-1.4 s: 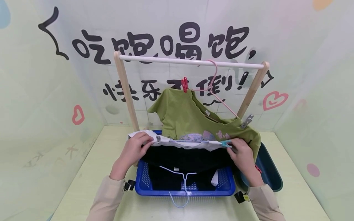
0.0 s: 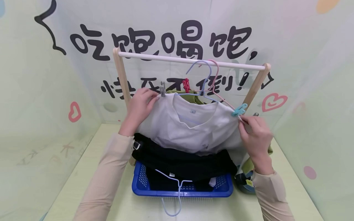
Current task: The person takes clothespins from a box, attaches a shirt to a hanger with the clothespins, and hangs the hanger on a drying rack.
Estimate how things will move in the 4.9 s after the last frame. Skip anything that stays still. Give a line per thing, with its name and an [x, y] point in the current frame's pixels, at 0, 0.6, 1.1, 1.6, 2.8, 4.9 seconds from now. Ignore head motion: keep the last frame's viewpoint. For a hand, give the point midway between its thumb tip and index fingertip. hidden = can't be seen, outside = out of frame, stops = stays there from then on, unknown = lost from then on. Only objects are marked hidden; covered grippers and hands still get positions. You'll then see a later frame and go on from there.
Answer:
left hand: [154, 96] [156, 84] [155, 86] [153, 92] [146, 129] [141, 158]
right hand: [236, 118] [235, 109] [230, 110] [224, 116] [256, 131] unknown

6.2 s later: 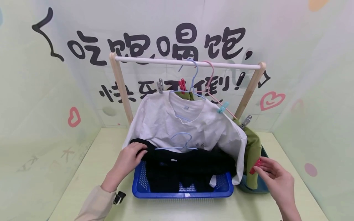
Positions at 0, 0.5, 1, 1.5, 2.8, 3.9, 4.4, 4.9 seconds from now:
red clothespin: [256, 166] [224, 163] [184, 162] [162, 155] [150, 148] stops
right hand: [252, 163] [220, 159] [180, 160] [159, 153] [143, 148] [192, 150] [222, 159] [245, 165]

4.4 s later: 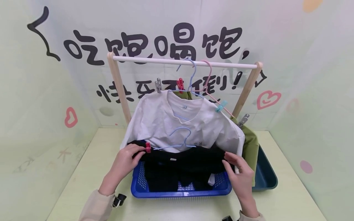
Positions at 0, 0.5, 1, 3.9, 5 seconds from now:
right hand: [220, 158] [243, 163] [258, 160] [248, 163] [253, 180]

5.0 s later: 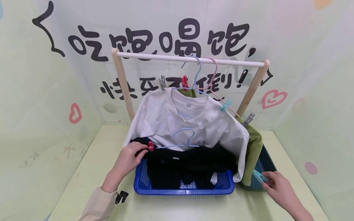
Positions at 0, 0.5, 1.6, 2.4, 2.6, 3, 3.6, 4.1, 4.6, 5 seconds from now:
black T-shirt on blue hanger: [185, 161] [184, 161] [184, 163] [183, 163] [184, 163] [184, 163] [183, 163] [183, 159] [184, 154] [182, 143]
red clothespin: [151, 146] [151, 146] [150, 151] [150, 151] [150, 151] [150, 151] [149, 147] [147, 136] [149, 122] [149, 98]
turquoise clothespin: [259, 177] [244, 173] [215, 152] [212, 152] [213, 151] [213, 150] [214, 149] [217, 144] [222, 135] [223, 118]
left hand: [143, 149] [143, 150] [142, 152] [142, 152] [142, 152] [142, 152] [141, 149] [138, 140] [141, 128] [141, 105]
right hand: [257, 180] [242, 173] [216, 151] [212, 150] [209, 150] [212, 152] [213, 153] [218, 149] [223, 143] [224, 126]

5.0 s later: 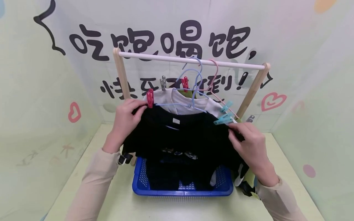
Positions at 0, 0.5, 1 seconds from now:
black T-shirt on blue hanger: [182, 144] [181, 132] hidden
red clothespin: [150, 98] [152, 78] hidden
turquoise clothespin: [223, 120] [221, 98] hidden
left hand: [142, 105] [144, 85] unknown
right hand: [224, 128] [221, 107] unknown

